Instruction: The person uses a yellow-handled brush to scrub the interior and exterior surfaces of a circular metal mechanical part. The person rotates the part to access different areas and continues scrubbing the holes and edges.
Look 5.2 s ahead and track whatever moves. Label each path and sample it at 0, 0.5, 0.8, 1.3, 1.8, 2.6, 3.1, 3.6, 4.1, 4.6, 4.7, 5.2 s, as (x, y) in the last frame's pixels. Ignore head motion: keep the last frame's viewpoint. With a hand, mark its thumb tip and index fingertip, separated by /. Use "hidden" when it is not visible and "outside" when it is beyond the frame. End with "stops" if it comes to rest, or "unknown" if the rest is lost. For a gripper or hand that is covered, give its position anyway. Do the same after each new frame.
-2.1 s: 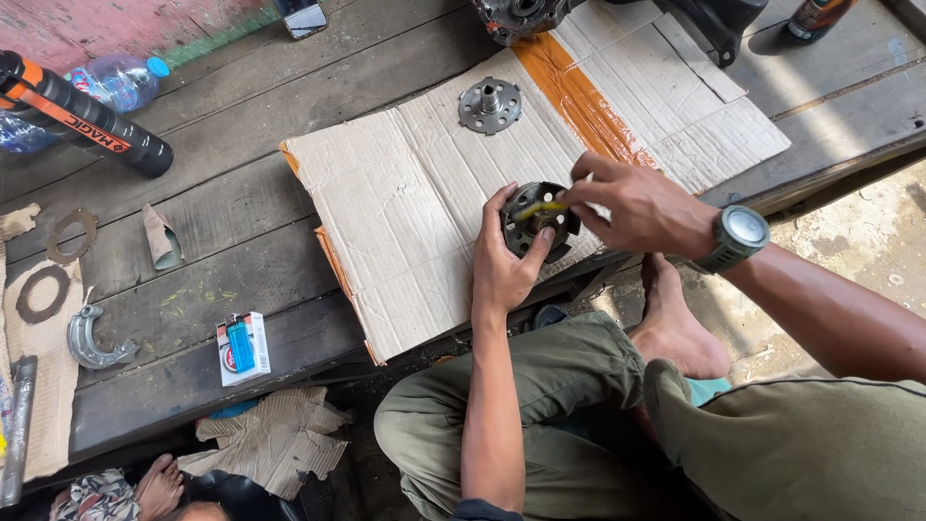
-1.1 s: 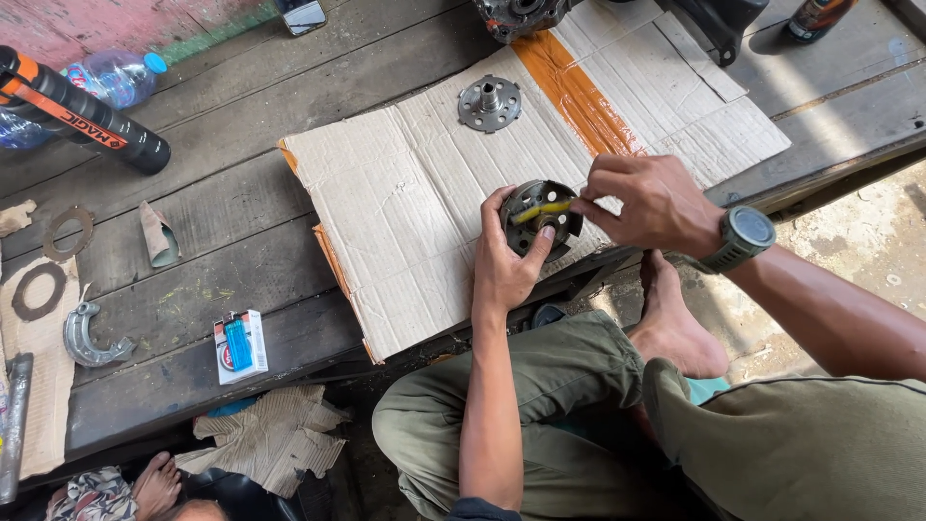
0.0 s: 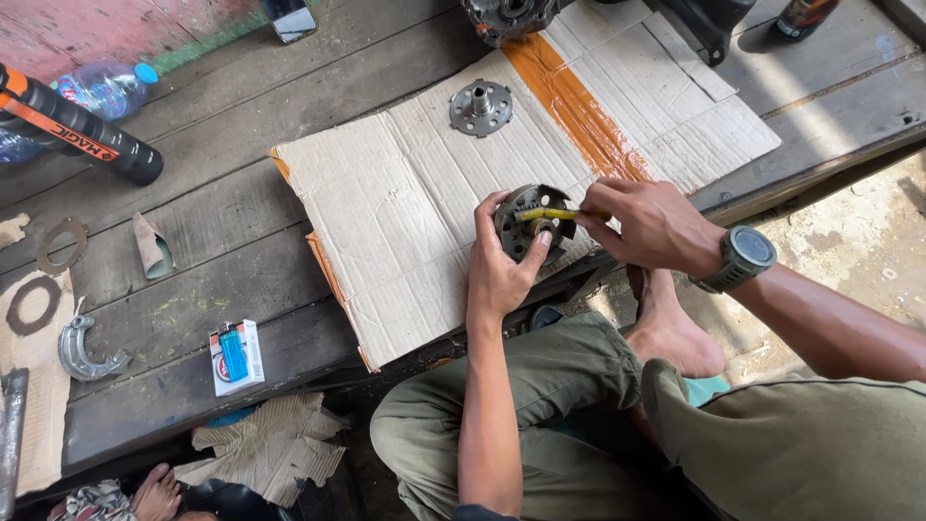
round metal clutch housing: (535, 224) (527, 223) (523, 221) (518, 222) (512, 222) stops
yellow-handled brush: (573, 214) (568, 213) (567, 209) (562, 211) (551, 225) (541, 219) (536, 210) (539, 206) (539, 217) (566, 230) (569, 227) (554, 231)
left hand: (551, 234)/(509, 190) (545, 231)/(498, 196) (539, 229)/(497, 189) (538, 232)/(490, 187) (536, 229)/(482, 198) (532, 225)/(481, 199) (532, 226)/(482, 201) (531, 228)/(484, 200) (534, 229)/(484, 202) (519, 222)/(473, 185) (516, 220)/(474, 186) (521, 226)/(476, 194)
right hand: (583, 225)/(589, 220) (580, 230)/(587, 222) (578, 224)/(582, 222) (575, 225)/(582, 223) (565, 241)/(566, 236) (549, 240)/(545, 234) (548, 231)/(546, 227) (551, 228)/(548, 218) (546, 234)/(546, 224) (570, 243)/(568, 232) (570, 241)/(566, 224) (556, 241)/(556, 235)

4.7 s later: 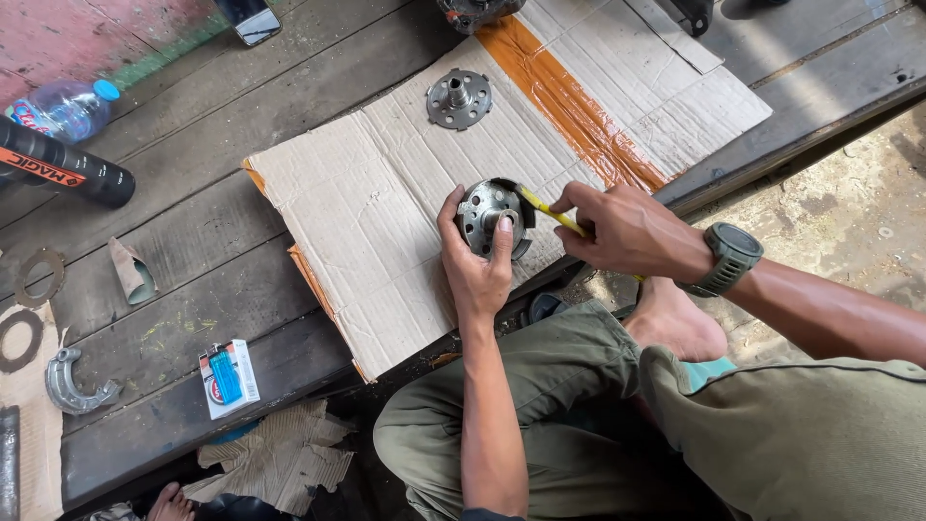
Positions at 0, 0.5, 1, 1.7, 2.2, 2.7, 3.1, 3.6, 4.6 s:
yellow-handled brush: (561, 220) (547, 224) (536, 219) (569, 237) (573, 233) (573, 234) (567, 234) (583, 228) (549, 225)
left hand: (506, 218)/(460, 185) (511, 223)/(462, 193) (513, 223)/(464, 198) (511, 225)/(451, 189) (509, 223)/(462, 194) (517, 244)/(465, 212) (509, 240)/(462, 203) (531, 236)/(481, 204) (521, 223)/(473, 189)
right hand: (564, 234)/(558, 217) (550, 234)/(549, 228) (539, 238)/(552, 238) (565, 245)/(568, 238) (569, 244)/(572, 231) (570, 245)/(570, 228) (566, 247)/(565, 225) (583, 243)/(578, 219) (561, 243)/(535, 213)

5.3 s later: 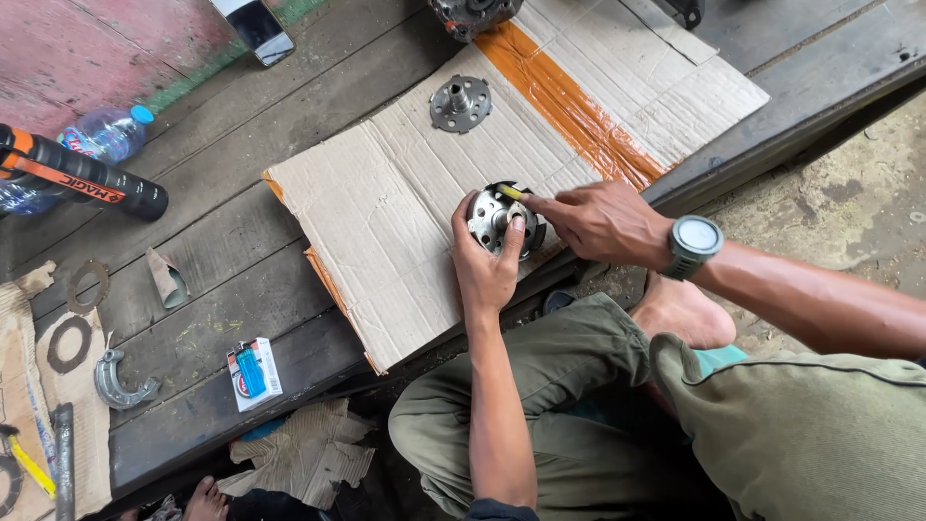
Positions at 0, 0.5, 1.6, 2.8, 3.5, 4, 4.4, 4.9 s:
right hand: (557, 215)/(518, 195) (565, 210)/(519, 197) (547, 211)/(556, 213) (556, 200)/(562, 202) (560, 200)/(551, 199) (553, 206)/(542, 208) (557, 205)/(542, 207) (563, 193)/(550, 196)

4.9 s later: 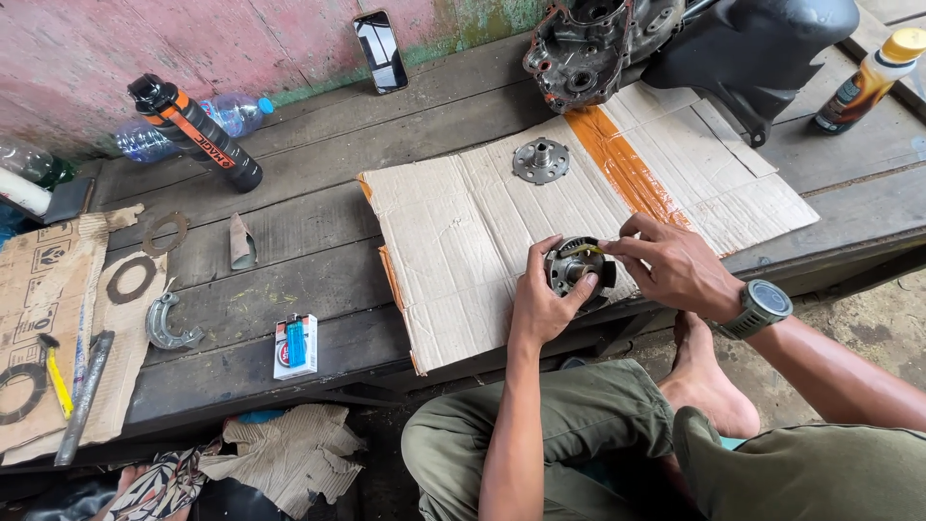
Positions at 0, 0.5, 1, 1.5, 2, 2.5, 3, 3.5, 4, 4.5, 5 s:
round metal clutch housing: (579, 271) (577, 270) (577, 270) (577, 267) (598, 271) (603, 273) (593, 273) (593, 268) (592, 261) (578, 261) (579, 262)
yellow-handled brush: (598, 249) (597, 251) (598, 252) (597, 247) (617, 241) (607, 239) (611, 236) (617, 233) (599, 235) (589, 239) (592, 248)
left hand: (596, 279)/(563, 237) (605, 283)/(558, 237) (607, 286)/(557, 243) (603, 284)/(555, 240) (618, 291)/(568, 235) (621, 291)/(571, 243) (604, 293)/(561, 231) (601, 281)/(561, 230) (595, 274)/(563, 228) (585, 273)/(547, 232) (600, 282)/(549, 229)
right hand: (623, 258)/(610, 258) (620, 259)/(608, 258) (617, 260)/(604, 258) (613, 255)/(606, 253) (651, 231)/(618, 239) (650, 233)/(615, 242) (646, 239)/(613, 242) (650, 229)/(612, 236) (631, 234)/(595, 233) (626, 236)/(592, 237) (627, 244)/(597, 253)

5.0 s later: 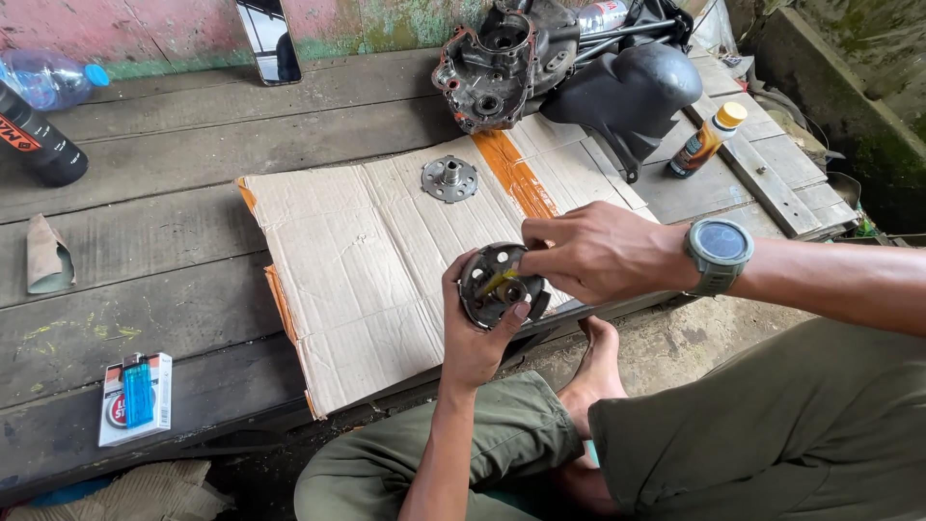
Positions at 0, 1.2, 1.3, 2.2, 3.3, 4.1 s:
right hand: (549, 269)/(520, 277) (533, 264)/(518, 277) (533, 250)/(525, 259) (536, 264)/(533, 270) (550, 260)/(533, 274) (546, 265)/(526, 277)

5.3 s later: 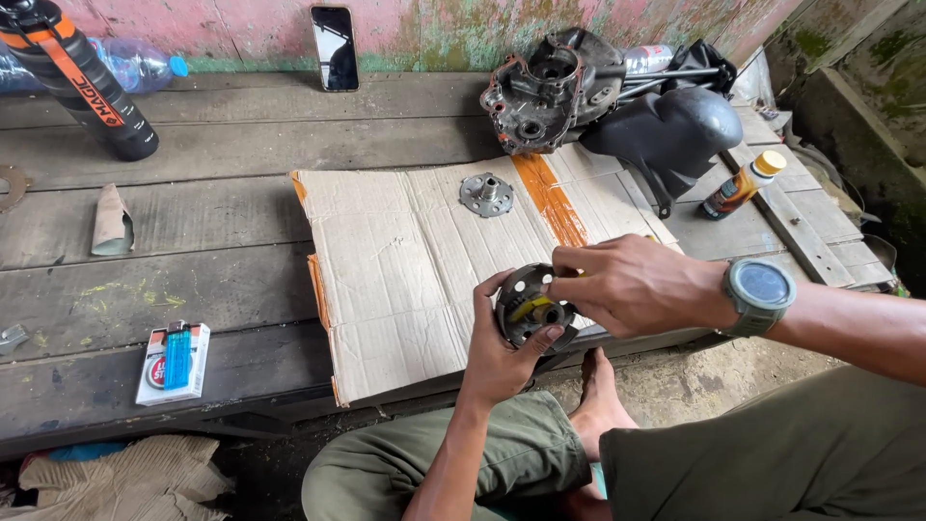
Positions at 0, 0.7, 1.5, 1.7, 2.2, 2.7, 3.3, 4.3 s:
round metal clutch housing: (537, 305) (530, 301) (528, 301) (530, 301) (521, 296) (530, 294) (532, 303) (499, 291)
yellow-handled brush: (551, 298) (550, 280) (550, 283) (552, 273) (549, 267) (554, 270) (549, 305) (538, 297)
left hand: (557, 332)/(511, 273) (549, 328)/(504, 270) (543, 324)/(499, 269) (543, 326)/(497, 270) (533, 322)/(488, 268) (488, 297)/(506, 263) (485, 302)/(519, 284) (445, 285)/(497, 262)
right hand: (576, 295)/(550, 306) (579, 282)/(566, 291) (579, 283)/(564, 292) (576, 275)/(561, 275) (575, 268)/(564, 273) (557, 290)/(553, 277) (549, 318)/(531, 292) (537, 301)/(519, 281)

